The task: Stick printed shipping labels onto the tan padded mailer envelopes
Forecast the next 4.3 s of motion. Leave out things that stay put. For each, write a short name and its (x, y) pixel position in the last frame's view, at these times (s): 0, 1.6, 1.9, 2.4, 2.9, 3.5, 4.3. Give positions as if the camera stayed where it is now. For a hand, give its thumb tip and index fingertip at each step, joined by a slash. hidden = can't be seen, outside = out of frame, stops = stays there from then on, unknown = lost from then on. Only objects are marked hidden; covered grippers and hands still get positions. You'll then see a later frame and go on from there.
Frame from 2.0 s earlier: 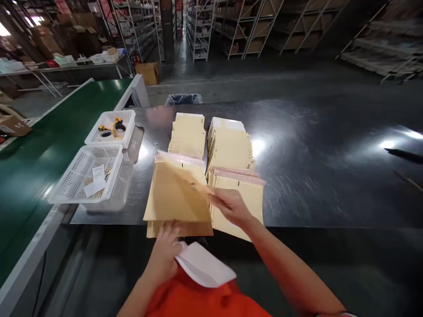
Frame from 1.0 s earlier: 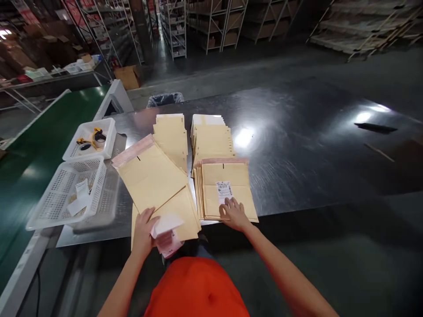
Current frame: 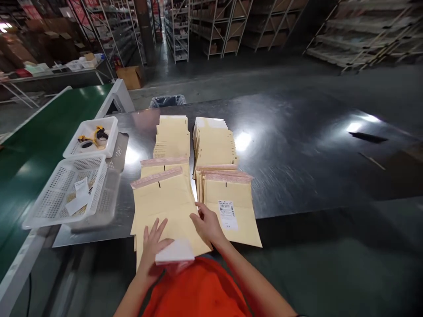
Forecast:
strip of printed shipping labels: (174, 255) (170, 251) (168, 230) (166, 254) (161, 249) (166, 247) (196, 289)
stack of labeled tan mailers: (227, 209) (282, 197) (279, 204) stops
tan padded mailer: (168, 214) (162, 204) (162, 204) (162, 204) (162, 204) (162, 204) (168, 203)
left hand: (170, 246)/(172, 244) (164, 248)/(168, 225) (175, 247)/(175, 239) (169, 271)/(158, 241) (153, 251)/(155, 253) (156, 264)/(161, 254) (171, 266)/(178, 269)
right hand: (195, 211)/(195, 203) (302, 211)/(305, 210) (258, 189)/(254, 181) (168, 254)/(168, 252) (155, 215)/(157, 215) (157, 201)/(155, 192) (182, 227)/(171, 220)

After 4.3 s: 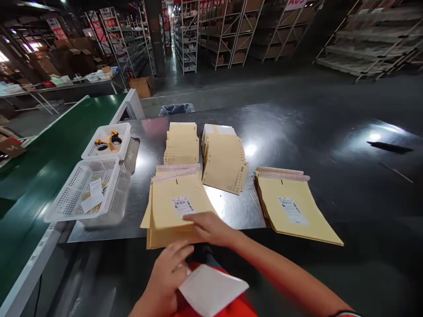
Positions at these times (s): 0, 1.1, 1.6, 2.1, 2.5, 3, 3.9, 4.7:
strip of printed shipping labels: (210, 289) (209, 248) (183, 243) (175, 242) (170, 241) (188, 249) (185, 249) (191, 263)
tan padded mailer: (181, 203) (292, 207) (292, 207) (292, 207) (292, 207) (292, 207) hidden hidden
tan padded mailer: hidden (176, 203) (176, 203) (176, 203) (177, 201) (265, 172) (291, 204) (291, 204)
left hand: (185, 264)/(191, 268) (206, 270)/(205, 251) (180, 232)/(183, 240) unknown
right hand: (195, 227)/(184, 220) (227, 218)/(218, 202) (181, 216)/(181, 220) (175, 200)/(173, 190) (176, 238)/(171, 213) (307, 191)/(296, 181) (189, 239)/(186, 240) (173, 207)/(171, 197)

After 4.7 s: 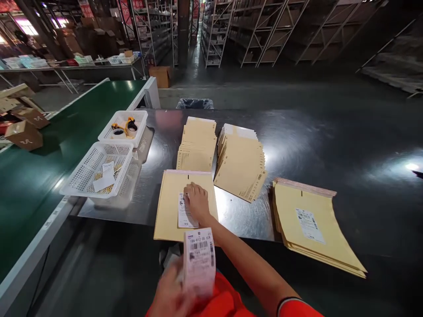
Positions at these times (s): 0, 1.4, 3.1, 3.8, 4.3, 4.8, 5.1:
strip of printed shipping labels: (199, 262) (196, 241) (187, 253) (202, 239) (191, 235) (209, 277) (170, 220)
tan padded mailer: hidden (189, 201) hidden (246, 209) stops
left hand: (189, 286)/(196, 277) (191, 263)/(198, 253) (178, 265)/(184, 261) (199, 257)/(205, 250) (187, 225)/(188, 229) (190, 281)/(191, 276) (169, 233)/(171, 230)
right hand: (184, 203)/(183, 193) (230, 220)/(224, 208) unknown

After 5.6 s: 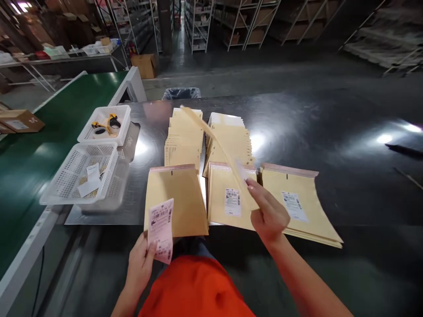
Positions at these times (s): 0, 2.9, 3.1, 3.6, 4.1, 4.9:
strip of printed shipping labels: (161, 231) (111, 239) (114, 239) (73, 245) (105, 252) (88, 251)
tan padded mailer: hidden (121, 204) (121, 204) (121, 204) (121, 204) (110, 204)
left hand: (155, 245)/(158, 235) (101, 255)/(109, 251) (105, 248)/(114, 245) (80, 247)/(85, 243) (95, 270)/(103, 272) (75, 260)/(90, 255)
right hand: (240, 200)/(232, 187) (194, 202)/(204, 199) (156, 205)/(159, 199) (70, 248)/(73, 249) (122, 189)/(123, 190) (103, 233)/(101, 222)

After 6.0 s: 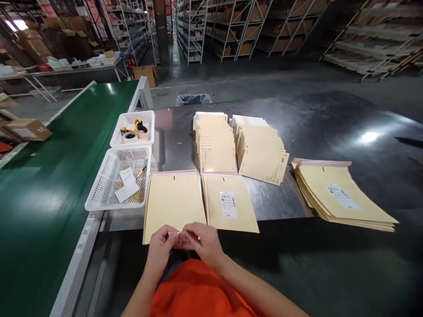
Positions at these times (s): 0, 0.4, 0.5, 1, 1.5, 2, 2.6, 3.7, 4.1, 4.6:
strip of printed shipping labels: (184, 240) (177, 241) (178, 246) (180, 270) (148, 225) (179, 246) (186, 234) (163, 257) (154, 230) (182, 259)
tan padded mailer: (174, 205) (174, 205) (174, 205) (174, 205) (174, 205) (179, 197) (231, 202) stops
left hand: (177, 233)/(177, 237) (168, 228)/(168, 241) (168, 227)/(168, 240) (181, 292)/(185, 298) (148, 237)/(153, 234) (166, 254)/(173, 254) (181, 248)/(186, 244) (164, 260)/(167, 260) (155, 248)/(160, 245) (178, 274)/(189, 267)
right hand: (184, 231)/(181, 236) (173, 234)/(173, 233) (173, 230)/(172, 232) (174, 194)/(175, 195) (169, 210)/(170, 195) (189, 217)/(181, 210) (222, 217)/(218, 212) (169, 215)/(167, 199) (172, 244)/(167, 221) (175, 230)/(173, 228)

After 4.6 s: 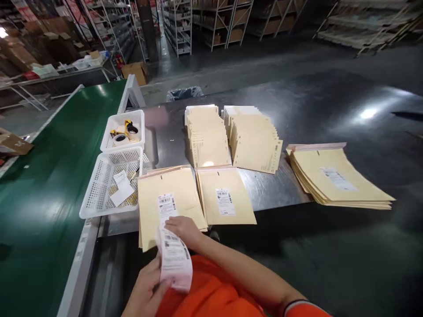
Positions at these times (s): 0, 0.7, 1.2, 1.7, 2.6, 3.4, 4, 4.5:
strip of printed shipping labels: (174, 259) (167, 238) (178, 243) (172, 251) (163, 258) (183, 244) (169, 246) (152, 235)
tan padded mailer: (169, 205) (223, 195) (223, 194) (223, 194) (223, 194) hidden hidden hidden
tan padded mailer: hidden (167, 204) (167, 204) (167, 204) (169, 206) (225, 195) stops
left hand: (170, 274)/(181, 266) (163, 254)/(168, 244) (172, 247)/(169, 231) (169, 248)/(172, 251) (157, 264)/(164, 256) (180, 255)/(187, 248) (163, 240)/(169, 248) (150, 247)/(155, 246)
right hand: (167, 230)/(165, 228) (226, 217)/(220, 213) (177, 233)/(173, 234) (168, 196)/(169, 199) (171, 237)/(162, 225) (184, 223)/(182, 217) (166, 200)/(165, 203) (159, 217)/(156, 201)

